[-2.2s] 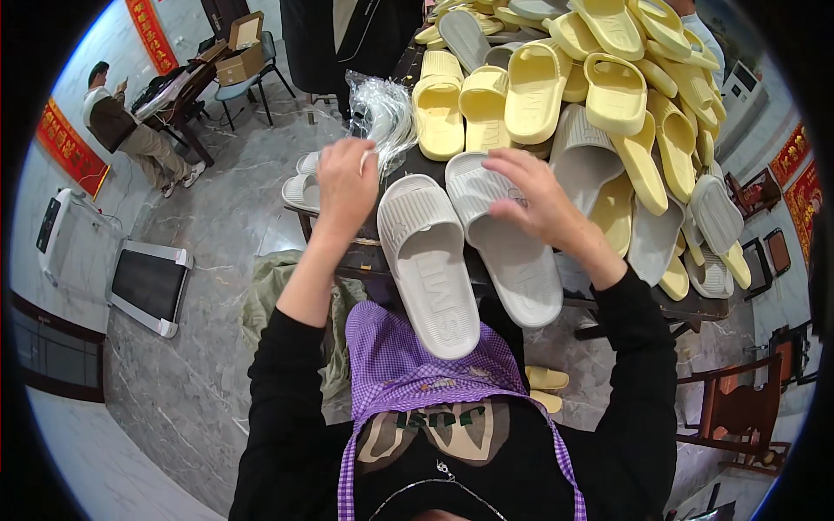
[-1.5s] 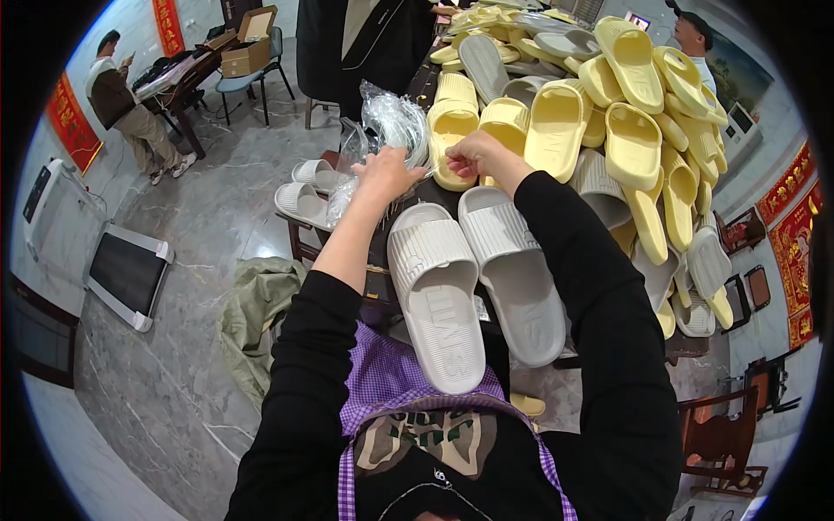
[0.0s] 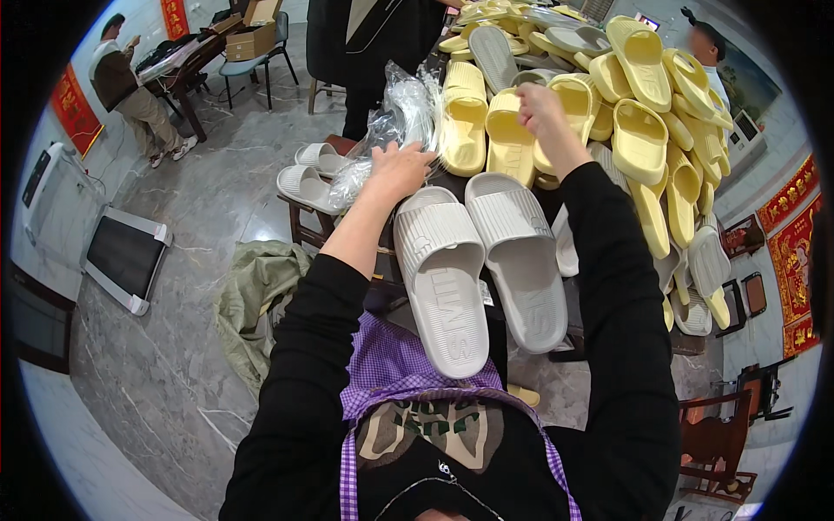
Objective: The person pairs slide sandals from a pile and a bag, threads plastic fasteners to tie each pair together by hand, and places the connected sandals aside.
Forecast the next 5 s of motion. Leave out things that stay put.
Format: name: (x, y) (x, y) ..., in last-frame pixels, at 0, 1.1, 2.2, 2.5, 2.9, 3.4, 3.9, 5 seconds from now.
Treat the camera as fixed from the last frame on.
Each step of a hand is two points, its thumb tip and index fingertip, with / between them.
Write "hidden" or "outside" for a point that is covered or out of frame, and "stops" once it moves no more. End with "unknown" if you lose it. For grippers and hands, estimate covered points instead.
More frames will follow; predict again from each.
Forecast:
light grey slide sandal: (516, 260) (516, 260) (516, 260) (516, 260) (516, 260) (526, 267) (517, 273) (524, 277)
thin clear plastic fastener: (489, 111) (504, 271) (527, 331) (513, 284) (516, 285) (511, 241) hidden (509, 211)
bag of clear plastic fasteners: (391, 133) (399, 155) stops
left hand: (426, 171)/(431, 154) (509, 222)/(511, 230) (461, 296)/(465, 302) (489, 268)/(494, 275) (512, 277)/(508, 282) (510, 248)/(512, 252) (514, 227)/(513, 223) (520, 259)/(523, 263)
right hand: (515, 87)/(520, 91) (511, 283)/(509, 289) (638, 269)/(629, 260) (538, 274)/(533, 240) (526, 286)/(526, 238) (518, 171)/(508, 163) (482, 195)/(485, 200) (497, 150)/(489, 144)

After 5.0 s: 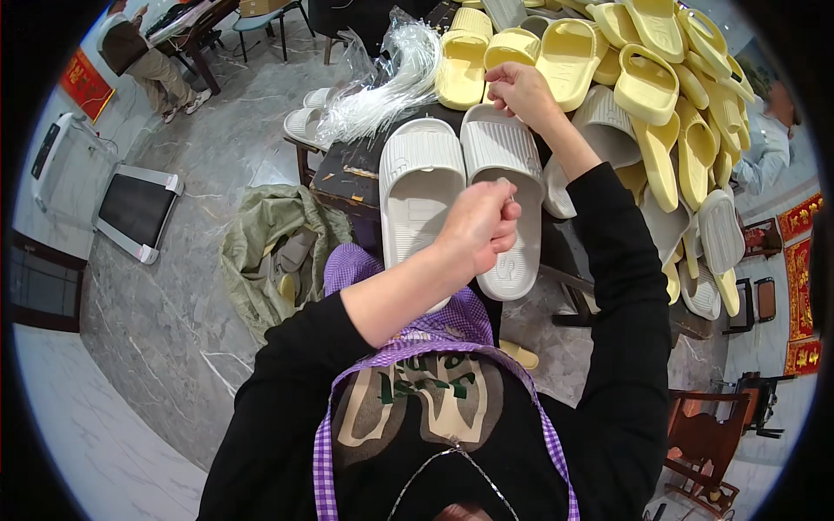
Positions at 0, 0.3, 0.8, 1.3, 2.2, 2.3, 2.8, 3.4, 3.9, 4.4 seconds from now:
thin clear plastic fastener: (502, 143) (499, 111) (514, 107) (501, 107) (502, 105) (502, 104) (504, 111) (442, 184) (445, 126) hidden
left hand: (508, 190)/(511, 195) (489, 134)/(486, 138) (511, 112)/(512, 117) (479, 61)/(493, 87) (503, 45)/(516, 90) (506, 49)/(513, 80) (509, 117)/(505, 118) (429, 199)/(433, 207) (437, 162)/(443, 167) (446, 133)/(452, 130)
right hand: (494, 84)/(487, 79) (514, 83)/(507, 74) (521, 82)/(516, 70) (512, 92)/(504, 92) (497, 97)/(493, 101) (497, 98)/(493, 103) (509, 101)/(506, 104) (480, 121)/(475, 119) (451, 121)/(446, 122) (453, 123)/(448, 123)

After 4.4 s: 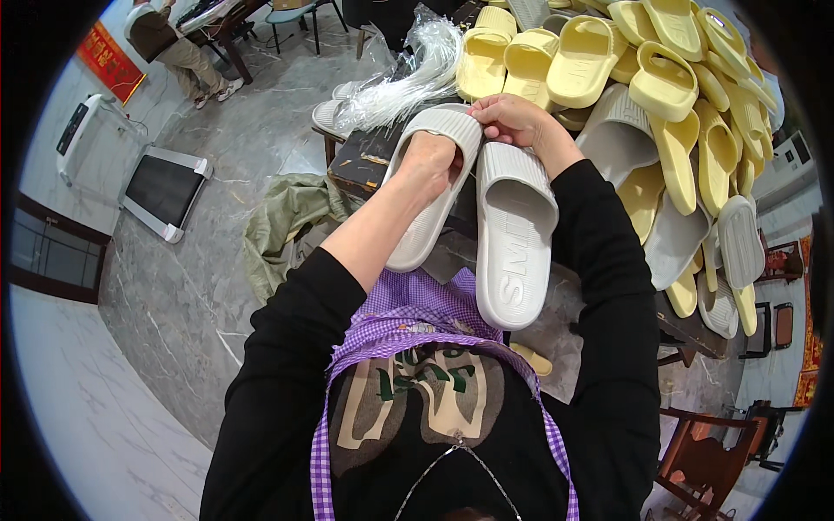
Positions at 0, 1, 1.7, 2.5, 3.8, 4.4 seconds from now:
light grey slide sandal: (431, 186) (419, 181) (408, 162) (409, 166) (414, 178) (416, 184)
light grey slide sandal: (515, 234) (515, 234) (515, 234) (515, 234) (471, 220) (471, 224)
thin clear plastic fastener: hidden hidden hidden hidden (489, 115) (504, 125)
left hand: (463, 126)/(469, 124) (456, 136)/(460, 136) (485, 130)/(489, 127) (484, 132)/(486, 128) (457, 101)/(455, 89) (494, 127)/(492, 131)
right hand: (471, 117)/(467, 117) (472, 123)/(468, 123) (471, 138)/(458, 135) (473, 139)/(455, 131) (500, 119)/(495, 116) (517, 134)/(511, 131)

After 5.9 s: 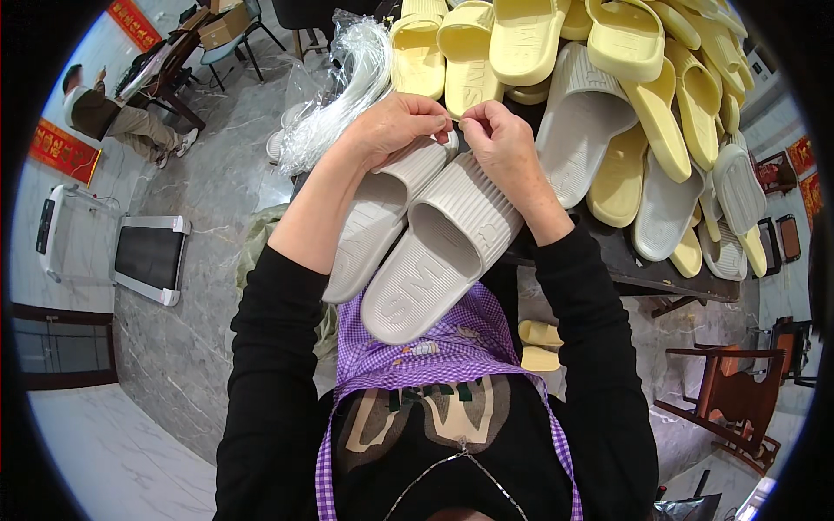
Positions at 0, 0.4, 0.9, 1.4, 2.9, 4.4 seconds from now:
light grey slide sandal: (378, 215) (379, 215) (376, 218) (378, 215) (364, 200) (714, 77)
light grey slide sandal: (443, 247) (441, 250) (440, 253) (439, 252) (444, 238) (734, 147)
left hand: (447, 123)/(453, 127) (449, 126)/(454, 129) (451, 129)/(451, 131) (451, 121)/(454, 124) (332, 297)/(338, 283) unknown
right hand: (469, 121)/(469, 121) (463, 122)/(466, 120) (461, 123)/(466, 122) (465, 121)/(470, 121) (441, 300)/(442, 274) (762, 188)/(749, 197)

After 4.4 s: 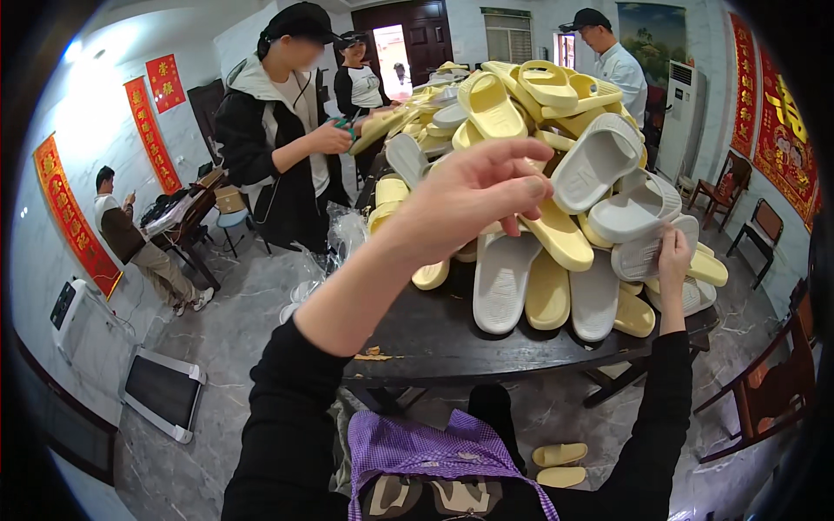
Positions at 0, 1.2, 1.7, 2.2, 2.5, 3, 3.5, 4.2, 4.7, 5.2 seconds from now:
light grey slide sandal: (596, 162) (580, 169) stops
light grey slide sandal: (636, 208) (619, 215) stops
yellow slide sandal: hidden hidden (317, 456) (317, 456) (322, 459) (302, 437) (264, 406) (342, 367) (301, 331) (410, 321)
yellow slide sandal: hidden hidden hidden hidden hidden (296, 437) (264, 347) (397, 339) (464, 302) (473, 324)
left hand: (543, 189)/(545, 153) (156, 275)/(160, 183) (248, 440)/(249, 436) (328, 457)/(327, 457) (319, 467)/(314, 463) (305, 452)/(297, 442) (262, 427)/(247, 415) (309, 401)/(318, 381) (252, 345)/(262, 338) (376, 286)/(385, 285)
right hand: (669, 223)/(664, 240) (414, 353)/(414, 356) (336, 396)/(313, 381) (343, 382)/(340, 384) (367, 382)/(355, 380) (360, 391)/(334, 385) (298, 353)/(294, 330) (441, 323)/(427, 318) (539, 294)/(533, 280) (516, 254)/(511, 237)

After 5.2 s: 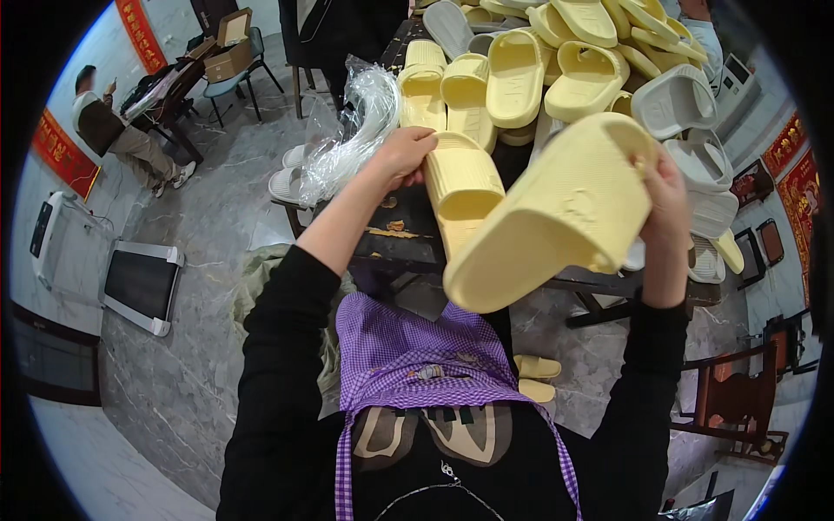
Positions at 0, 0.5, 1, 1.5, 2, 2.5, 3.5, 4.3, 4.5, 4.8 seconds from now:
yellow slide sandal: (464, 193) (480, 241) stops
yellow slide sandal: (554, 212) (410, 224) (399, 237) stops
thin clear plastic fastener: hidden hidden hidden hidden (418, 127) (425, 127) (464, 89) (522, 79) (498, 75) (488, 92)
bag of clear plastic fasteners: (352, 133) (352, 133) (352, 133) (352, 133) (352, 133) (361, 117) (368, 122) (387, 105) (394, 101) (394, 101)
left hand: (431, 144)/(437, 146) (372, 212)/(372, 178) (371, 228)/(362, 191) (377, 237)/(356, 195) (417, 177)/(402, 133) (410, 139)/(385, 117) (399, 148)/(390, 129) (395, 122)/(382, 109) (412, 88)/(405, 76) (478, 72)/(480, 73)
right hand: (635, 154)/(626, 135) (445, 148)/(437, 145) (457, 177)/(461, 153) (455, 144)/(458, 136) (423, 120)/(434, 131) (432, 118)/(438, 127) (500, 75)/(501, 79) (546, 77)/(544, 80) (534, 80)/(531, 86) (501, 105)/(497, 112)

